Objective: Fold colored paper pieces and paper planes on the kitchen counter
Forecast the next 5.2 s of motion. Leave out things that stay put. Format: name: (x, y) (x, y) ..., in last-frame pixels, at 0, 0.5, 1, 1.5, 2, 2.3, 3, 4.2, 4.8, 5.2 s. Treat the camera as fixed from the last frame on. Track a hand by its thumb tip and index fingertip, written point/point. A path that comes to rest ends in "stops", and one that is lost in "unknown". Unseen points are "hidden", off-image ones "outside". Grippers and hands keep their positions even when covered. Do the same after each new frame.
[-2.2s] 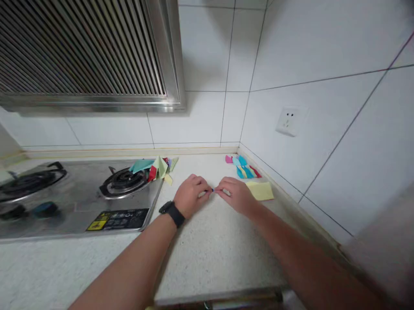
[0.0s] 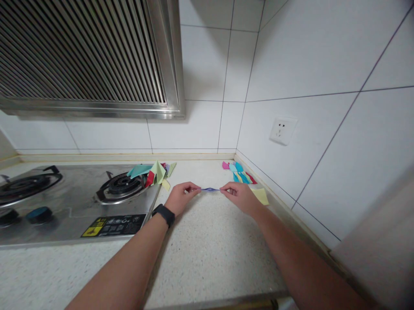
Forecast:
small lavender folded paper: (210, 189) (213, 195) (216, 191) (213, 193) (213, 194) (212, 196) (213, 200) (211, 199) (213, 203) (210, 197)
left hand: (201, 190)/(200, 190) (206, 195)/(206, 194) (206, 191)/(207, 187) (209, 194)/(211, 194) (210, 195)/(213, 195) (211, 197)/(213, 196) (212, 199)/(211, 201) (210, 198)/(212, 200) (212, 201)/(212, 203) (209, 196)/(209, 198)
right hand: (223, 191)/(221, 191) (218, 200)/(217, 193) (219, 190)/(219, 191) (216, 191)/(216, 195) (215, 192)/(216, 197) (214, 195)/(216, 200) (214, 199)/(217, 203) (215, 198)/(215, 198) (215, 200)/(215, 202) (214, 199)/(214, 201)

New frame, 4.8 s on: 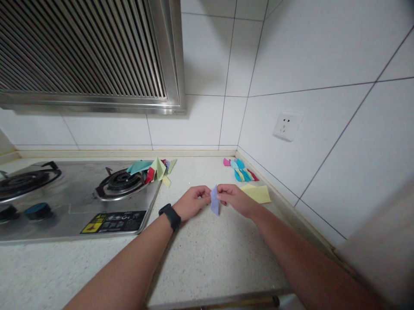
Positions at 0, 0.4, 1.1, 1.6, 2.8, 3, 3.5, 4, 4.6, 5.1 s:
small lavender folded paper: (215, 200) (212, 194) (212, 197) (212, 196) (204, 183) (205, 180) (234, 171) (234, 174) stops
left hand: (214, 199)/(213, 200) (211, 193)/(211, 195) (213, 195)/(212, 197) (212, 195)/(211, 198) (204, 184)/(204, 185) (203, 182)/(203, 183) (206, 188)/(208, 191) (208, 192)/(209, 196) stops
right hand: (217, 197)/(217, 200) (215, 196)/(215, 198) (215, 198)/(214, 201) (215, 197)/(215, 200) (219, 193)/(216, 193) (220, 194)/(213, 190) (232, 185)/(235, 180) (229, 185)/(236, 184) (229, 184)/(236, 183) (229, 181)/(232, 178)

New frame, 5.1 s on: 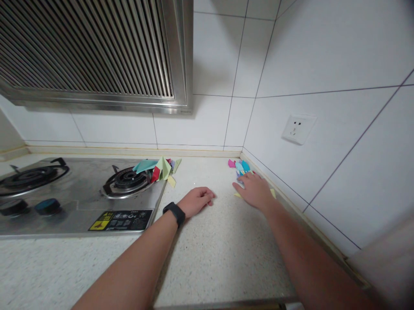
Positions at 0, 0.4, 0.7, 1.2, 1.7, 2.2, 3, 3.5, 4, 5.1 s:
small yellow folded paper: (171, 181) (171, 181) (181, 181) (198, 181) (204, 189) (220, 194) (220, 194) (218, 196) stops
left hand: (215, 195)/(215, 198) (210, 194)/(211, 197) (188, 188)/(183, 183) (196, 193)/(197, 190) (199, 194)/(199, 190) (213, 198)/(215, 193) (211, 195)/(211, 196) (214, 198)/(213, 200) (216, 199)/(217, 202) (214, 197)/(214, 200)
right hand: (235, 183)/(238, 181) (221, 198)/(219, 199) (225, 197)/(223, 199) (227, 195)/(224, 197) (225, 195)/(223, 198) (227, 194)/(224, 192) (225, 198)/(224, 194) (222, 197)/(221, 198) (221, 196)/(222, 198) (220, 201)/(218, 202)

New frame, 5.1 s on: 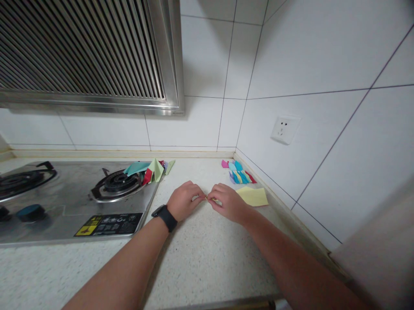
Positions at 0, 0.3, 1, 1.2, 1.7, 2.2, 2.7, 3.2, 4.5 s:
small yellow folded paper: (206, 198) (211, 195) (209, 195) (207, 196) (207, 197) (207, 200) (210, 194) (210, 193) (208, 186)
left hand: (204, 198)/(205, 200) (203, 196)/(203, 198) (205, 194)/(204, 195) (204, 196)/(204, 197) (204, 197)/(203, 199) (204, 197)/(203, 199) (206, 197)/(207, 195) (205, 196)/(208, 196) (199, 187)/(200, 190)
right hand: (211, 201)/(209, 202) (213, 200)/(212, 196) (216, 196)/(215, 196) (214, 197)/(213, 199) (212, 199)/(212, 199) (210, 200)/(210, 202) (213, 195)/(213, 195) (212, 195)/(213, 196) (220, 190)/(219, 186)

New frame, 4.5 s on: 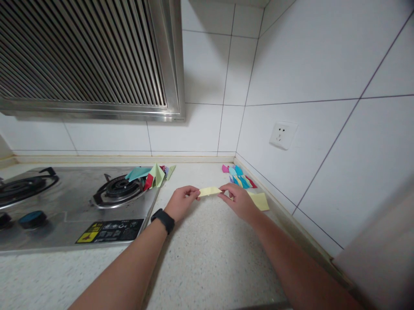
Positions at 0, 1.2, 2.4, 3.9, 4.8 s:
small yellow folded paper: (209, 191) (203, 197) (228, 182) stops
left hand: (199, 192)/(201, 195) (194, 185)/(194, 188) (199, 195)/(200, 198) (200, 198)/(201, 202) (166, 183)/(163, 174)
right hand: (220, 195)/(219, 191) (218, 201)/(213, 202) (220, 196)/(229, 190) (208, 217)/(205, 213) (213, 212)/(210, 212)

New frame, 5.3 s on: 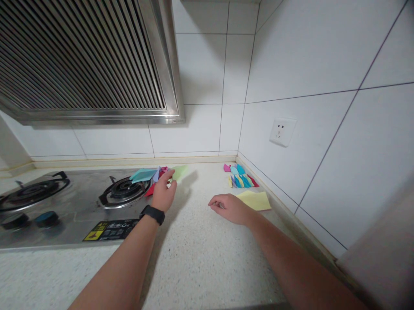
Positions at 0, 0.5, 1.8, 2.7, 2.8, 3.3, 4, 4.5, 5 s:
light green paper plane: (177, 174) (205, 188) (209, 190) (218, 211) (221, 204) (203, 186) (203, 191) stops
right hand: (214, 207)/(210, 207) (215, 193)/(217, 200) (212, 194)/(211, 196) (230, 205)/(223, 198) (234, 200)/(226, 193) (217, 181)/(216, 182) (217, 189)/(217, 192) (219, 188)/(219, 192) (214, 193)/(217, 198)

